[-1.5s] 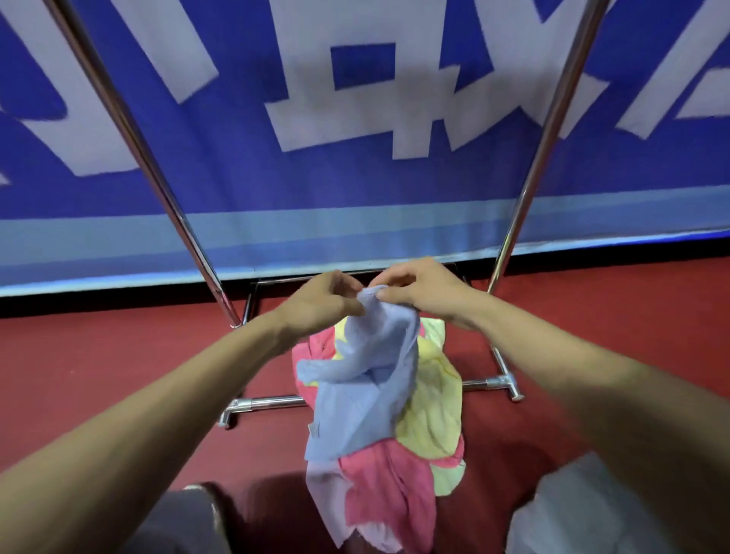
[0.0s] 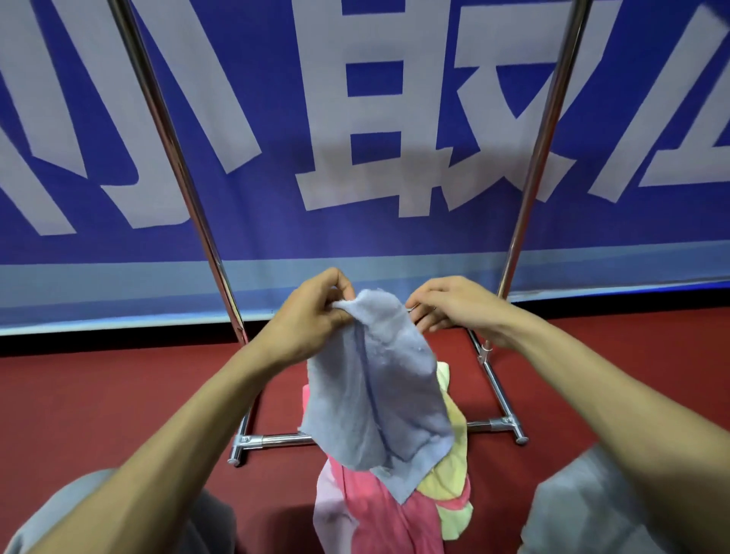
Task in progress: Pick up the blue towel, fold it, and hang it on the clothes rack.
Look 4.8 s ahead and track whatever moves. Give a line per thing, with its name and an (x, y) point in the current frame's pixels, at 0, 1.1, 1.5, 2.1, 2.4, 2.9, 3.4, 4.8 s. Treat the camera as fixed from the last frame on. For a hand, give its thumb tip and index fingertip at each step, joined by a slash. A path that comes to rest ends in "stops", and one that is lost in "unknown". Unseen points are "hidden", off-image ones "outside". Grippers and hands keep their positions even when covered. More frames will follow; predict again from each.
light blue towel: (379, 383) (397, 372) (395, 373) (383, 389) (376, 395) (392, 389) (401, 389) (406, 375)
left hand: (351, 311)/(349, 306) (373, 333)/(359, 337) (336, 324)/(319, 340) (335, 289)/(345, 302) (332, 293)/(347, 301) (344, 314)/(347, 335) (366, 346)/(379, 293) (352, 299)/(332, 307)
right hand: (415, 298)/(407, 312) (451, 243)/(447, 248) (476, 252)/(476, 252) (388, 305)/(387, 302) (358, 341)/(372, 328) (402, 301)/(398, 305) (413, 291)/(406, 296) (448, 271)/(436, 261)

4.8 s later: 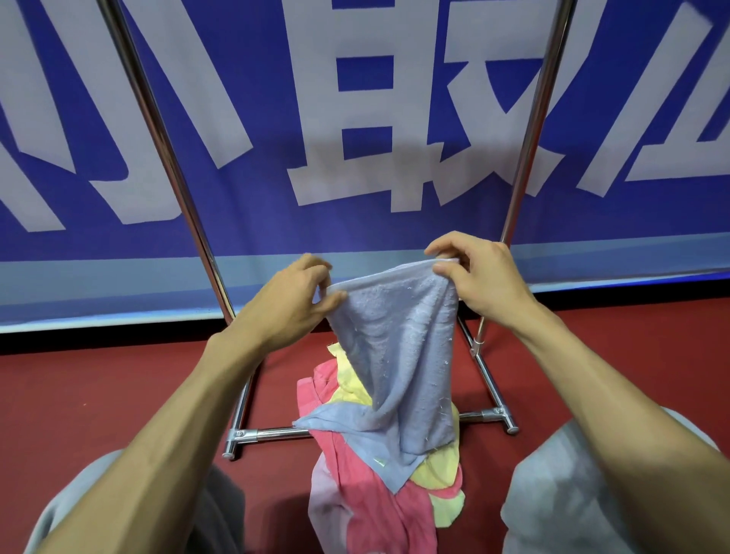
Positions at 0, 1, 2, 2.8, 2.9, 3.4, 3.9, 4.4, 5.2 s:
light blue towel: (397, 366) (371, 365) (373, 192) (373, 242) (370, 281) (380, 369) (371, 390) (380, 394) (382, 390)
left hand: (344, 292)/(324, 299) (330, 269)/(323, 279) outside outside (290, 65)/(293, 82) (353, 277)/(352, 285) (354, 294)/(359, 296) (351, 290)/(365, 281) (391, 335)/(386, 310)
right hand: (438, 264)/(426, 254) (427, 272)/(432, 278) outside outside (452, 74)/(444, 77) (409, 267)/(410, 268) (376, 292)/(370, 292) (376, 294)/(375, 294) (399, 302)/(389, 304)

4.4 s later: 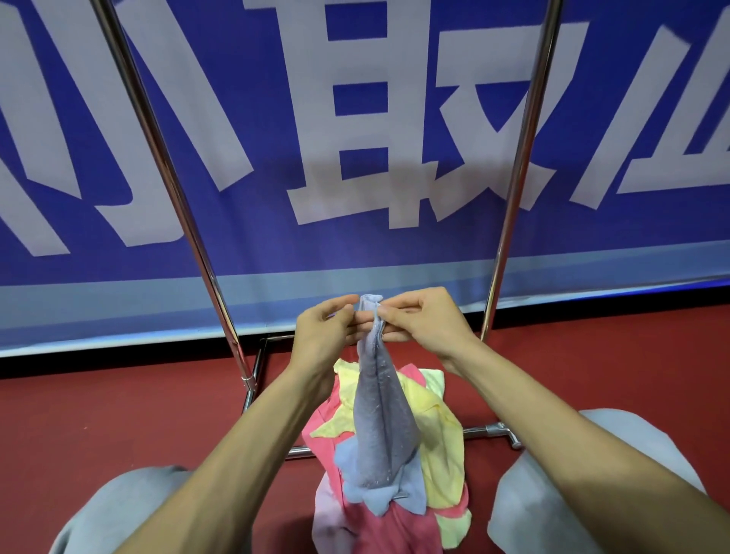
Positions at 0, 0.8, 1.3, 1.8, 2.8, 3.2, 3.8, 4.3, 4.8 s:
light blue towel: (382, 411) (383, 408) (384, 392) (388, 333) (375, 120) (391, 176) (360, 308) (388, 363) (384, 366)
left hand: (351, 309)/(364, 300) (391, 353)/(386, 328) (379, 291)/(370, 307) (355, 141)/(362, 155) outside outside (294, 146)/(303, 158) (344, 284)/(352, 284) (375, 307)/(378, 319)
right hand: (376, 312)/(374, 312) (398, 320)/(388, 322) (416, 282)/(412, 284) (413, 136)/(408, 126) outside outside (373, 187)/(370, 190) (388, 269)/(383, 269) (398, 265)/(392, 267)

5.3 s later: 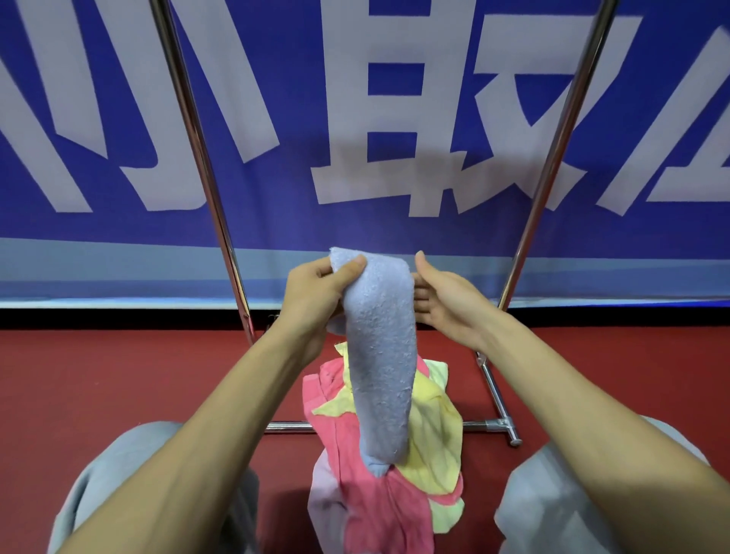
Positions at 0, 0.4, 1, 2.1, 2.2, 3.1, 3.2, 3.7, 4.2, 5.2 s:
light blue towel: (381, 348) (370, 346) (400, 345) (366, 352) (374, 348) (401, 351) (389, 345) (359, 363) (398, 330) (374, 334)
left hand: (362, 260)/(366, 272) (332, 254)/(329, 262) (390, 291)/(390, 301) (331, 257)/(326, 266) (333, 258)/(329, 264) (389, 281)/(399, 281) (383, 272)/(392, 277) (338, 253)/(344, 265) (387, 286)/(376, 269) (376, 263)/(380, 268)
right hand: (410, 254)/(384, 287) (384, 303)/(379, 303) (422, 260)/(415, 257) (388, 295)/(383, 284) (392, 293)/(390, 278) (430, 259)/(426, 261) (426, 258)/(416, 268) (384, 284)/(378, 294) (402, 274)/(398, 262) (408, 283)/(412, 287)

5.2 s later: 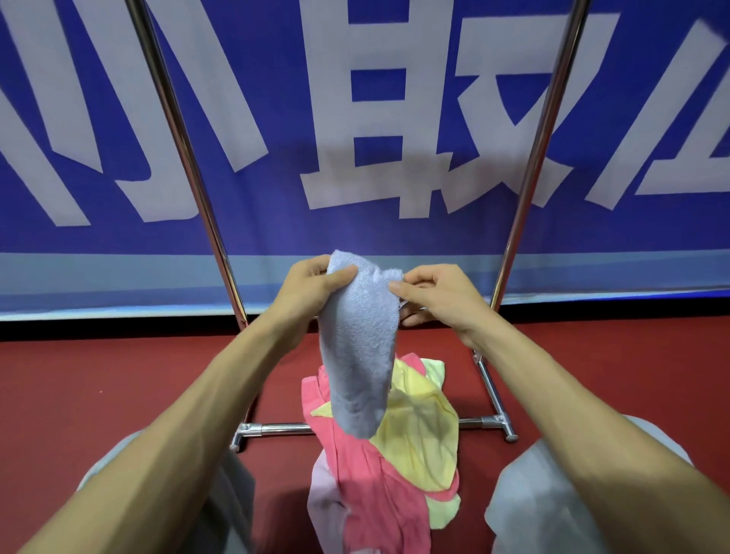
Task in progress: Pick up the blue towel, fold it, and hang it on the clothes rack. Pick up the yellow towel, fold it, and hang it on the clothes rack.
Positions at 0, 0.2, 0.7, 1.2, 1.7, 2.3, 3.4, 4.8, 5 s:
light blue towel: (359, 337) (353, 320) (319, 194) (245, 19) outside (217, 47) (212, 89) stops
yellow towel: (413, 425) (413, 425) (413, 425) (413, 425) (413, 425) (413, 425) (413, 425) (392, 372) (391, 355)
left hand: (357, 269)/(362, 273) (353, 235)/(358, 240) (266, 45)/(286, 59) outside outside outside (367, 218)/(384, 222) (357, 355)/(364, 358) (362, 337)/(375, 332)
right hand: (389, 287)/(393, 291) (397, 218)/(395, 219) (318, 62)/(317, 81) outside outside outside (419, 213)/(412, 207) (396, 355)/(393, 347) (392, 325)/(387, 322)

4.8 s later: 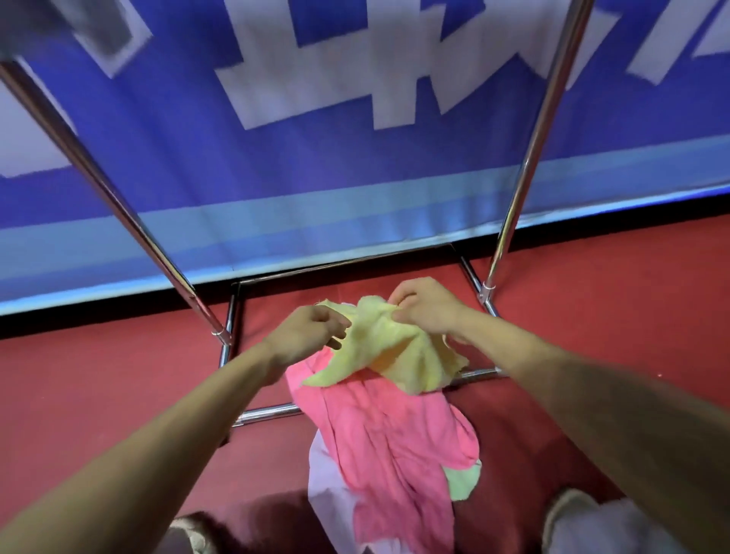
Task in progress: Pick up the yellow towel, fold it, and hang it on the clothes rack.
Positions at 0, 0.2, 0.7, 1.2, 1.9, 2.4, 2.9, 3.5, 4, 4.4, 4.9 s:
yellow towel: (390, 345) (390, 337) (423, 380) (338, 454) (398, 478) (456, 358) (420, 358) (355, 393) (336, 426) (341, 430) (393, 425)
left hand: (341, 329)/(350, 332) (342, 312)/(361, 300) (383, 282)/(390, 314) (350, 259)/(355, 277) (402, 304)/(390, 309) (353, 306)/(327, 338) (323, 245)/(324, 288) (260, 233)/(278, 250) (281, 230)/(306, 255) (269, 252)/(269, 239) (393, 295)/(355, 252)
right hand: (393, 319)/(388, 311) (384, 287)/(376, 282) (396, 242)/(385, 230) (390, 269)/(375, 263) (403, 206)/(399, 213) (536, 136)/(528, 142) (481, 188)/(482, 178) (453, 189)/(428, 172) (314, 336)/(303, 294) (335, 308)/(337, 305) (398, 248)/(403, 255)

